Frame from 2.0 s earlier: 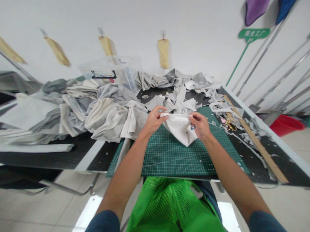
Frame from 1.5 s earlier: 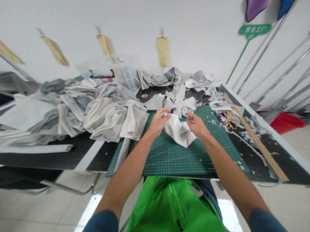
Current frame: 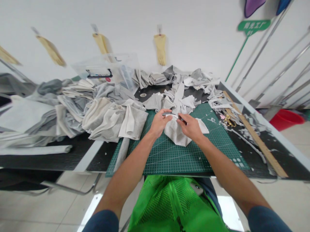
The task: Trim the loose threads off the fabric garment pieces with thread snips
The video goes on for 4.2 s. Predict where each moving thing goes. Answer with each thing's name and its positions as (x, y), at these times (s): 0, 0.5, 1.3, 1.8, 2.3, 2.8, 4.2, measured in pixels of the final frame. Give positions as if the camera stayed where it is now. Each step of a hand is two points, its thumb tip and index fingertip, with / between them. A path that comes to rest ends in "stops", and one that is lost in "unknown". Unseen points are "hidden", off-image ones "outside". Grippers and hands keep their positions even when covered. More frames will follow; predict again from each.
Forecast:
white fabric piece: (177, 132) (177, 132) (178, 131) (177, 126) (184, 126) (176, 129) (182, 135)
thread snips: (182, 120) (183, 120) (188, 120) (191, 121) (197, 120) (190, 125) hidden
left hand: (174, 118)/(172, 112) (175, 119)/(173, 112) (171, 120)/(170, 112) (165, 113)/(164, 109) (175, 133)/(174, 132) (171, 120)/(173, 112) (178, 131)/(181, 126)
right hand: (178, 121)/(176, 115) (179, 120)/(175, 116) (182, 124)/(179, 114) (184, 118)/(187, 122) (193, 108)/(195, 113) (188, 110)/(185, 116) (185, 115)/(183, 115)

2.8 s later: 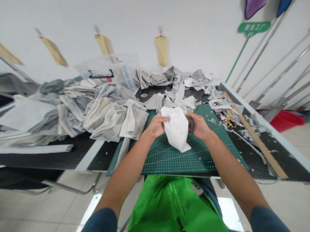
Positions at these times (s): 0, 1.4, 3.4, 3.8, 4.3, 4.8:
white fabric piece: (177, 129) (183, 135) (133, 122) stops
light grey fabric piece: hidden hidden (158, 98) (170, 113) (179, 123) (177, 120)
thread snips: (191, 125) hidden (181, 120) (185, 124) (186, 129) hidden
left hand: (171, 120)/(174, 112) (179, 131)/(182, 126) (154, 97)/(155, 99) (172, 122)/(173, 118) (179, 124)/(183, 121) (160, 115)/(161, 116)
right hand: (189, 111)/(185, 117) (186, 115)/(184, 115) (177, 112)/(178, 111) (179, 114)/(180, 117) (179, 118)/(181, 120) (191, 122)/(187, 119)

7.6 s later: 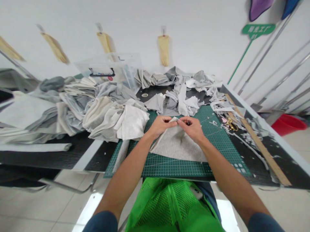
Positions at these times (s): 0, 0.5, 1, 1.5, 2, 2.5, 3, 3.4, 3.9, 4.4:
thread snips: hidden hidden (187, 122) (188, 122) (190, 121) (187, 123) (189, 123) (188, 124) (187, 130) (184, 121)
left hand: (178, 124)/(175, 126) (177, 120)/(175, 122) (178, 127)/(175, 121) (179, 122)/(178, 121) (179, 123)/(178, 123) (178, 123)/(179, 124) (178, 127)/(179, 125) (179, 125)/(179, 124) (178, 124)/(178, 125) (175, 121)/(175, 120)
right hand: (178, 122)/(178, 123) (179, 121)/(179, 122) (178, 123)/(179, 124) (178, 122)/(179, 118) (182, 120)/(182, 121) (178, 123)/(176, 120) (180, 121)/(181, 125) (178, 124)/(179, 123) (181, 121)/(182, 120) (181, 123)/(180, 110)

